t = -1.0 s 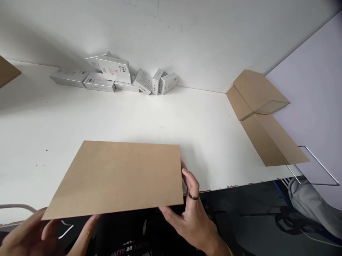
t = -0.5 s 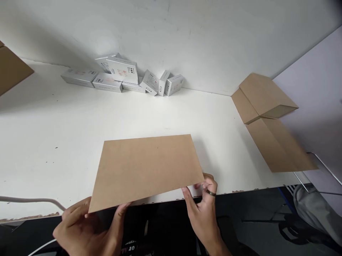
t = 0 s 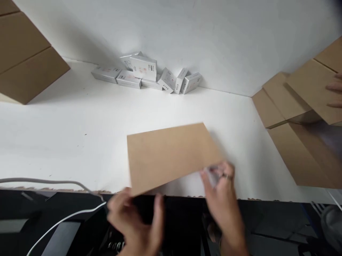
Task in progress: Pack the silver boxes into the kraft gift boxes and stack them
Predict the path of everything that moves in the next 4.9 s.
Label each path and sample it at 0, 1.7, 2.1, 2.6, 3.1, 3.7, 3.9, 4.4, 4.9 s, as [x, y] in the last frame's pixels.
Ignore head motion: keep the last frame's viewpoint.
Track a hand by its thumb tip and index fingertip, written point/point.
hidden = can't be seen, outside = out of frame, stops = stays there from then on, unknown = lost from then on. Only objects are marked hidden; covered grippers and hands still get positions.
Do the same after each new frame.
kraft gift box with hinged lid: [171, 156] [200, 140] [193, 141] [193, 147] [186, 151] [181, 154] [183, 152] [217, 166] [217, 166]
bunch of three silver boxes: [180, 81] [180, 81] [180, 81] [180, 81] [168, 75] [169, 73] [173, 74] [198, 142] [138, 179]
left hand: [159, 199]/[145, 196] [147, 176]/[157, 174] [168, 175]/[172, 161] [169, 179]/[172, 172] [165, 190]/[173, 178] [166, 189]/[173, 177] [164, 187]/[172, 175] [144, 198]/[134, 176] unknown
right hand: [204, 165]/[214, 159] [300, 180]/[250, 161] [247, 187]/[246, 175] [192, 74]/[202, 79] [157, 69]/[176, 84] [163, 84]/[183, 66] [169, 81]/[190, 59] [198, 168]/[230, 112] [149, 228]/[182, 162]

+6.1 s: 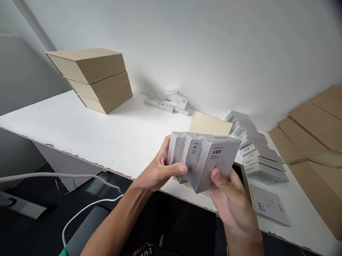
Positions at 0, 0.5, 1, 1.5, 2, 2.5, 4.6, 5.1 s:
bunch of three silver boxes: [202, 160] [197, 163] [200, 157] [198, 149] [179, 152] hidden [145, 117] [147, 118]
left hand: [188, 172]/[185, 139] [178, 171]/[183, 135] [159, 161]/[176, 142] [196, 190]/[184, 142] [185, 177]/[173, 132] unknown
right hand: [215, 171]/[203, 160] [212, 175]/[202, 167] [223, 165]/[218, 150] [205, 168]/[219, 148] [176, 179]/[197, 137] [200, 179]/[209, 155] unknown

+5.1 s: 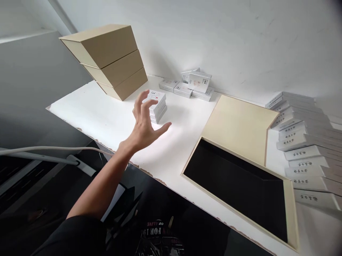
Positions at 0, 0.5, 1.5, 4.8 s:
kraft gift box with hinged lid: [238, 181] [225, 165] hidden [225, 172]
long row of silver boxes: [307, 146] [307, 146] [307, 146] [323, 146]
left hand: [168, 124]/[158, 105] [253, 107]/[251, 95] unknown

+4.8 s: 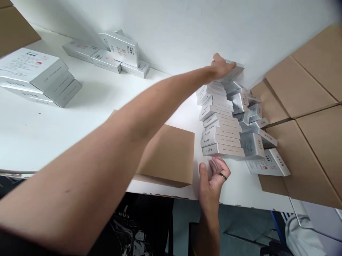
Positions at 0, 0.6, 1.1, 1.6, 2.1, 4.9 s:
long row of silver boxes: [219, 117] [221, 120] [221, 124] [185, 99] [182, 85] [162, 71]
silver box: [238, 102] [238, 102] [238, 102] [238, 102] [238, 102] [230, 81]
left hand: [249, 62]/[228, 58] [237, 84]/[224, 77] [222, 94]/[216, 79] [179, 72]/[168, 69] unknown
right hand: [204, 164]/[215, 160] [210, 162]/[226, 160] [217, 163]/[235, 160] [199, 126]/[219, 119] [202, 99]/[217, 96] [227, 62]/[231, 66]

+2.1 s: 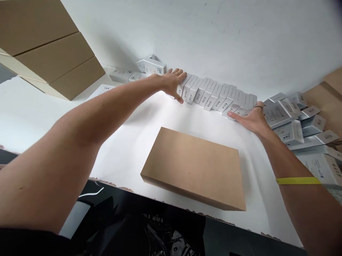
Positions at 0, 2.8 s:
long row of silver boxes: [216, 96] [202, 87]
silver box: [279, 112] [281, 89]
right hand: [239, 109]/[255, 104] [289, 74]/[284, 74]

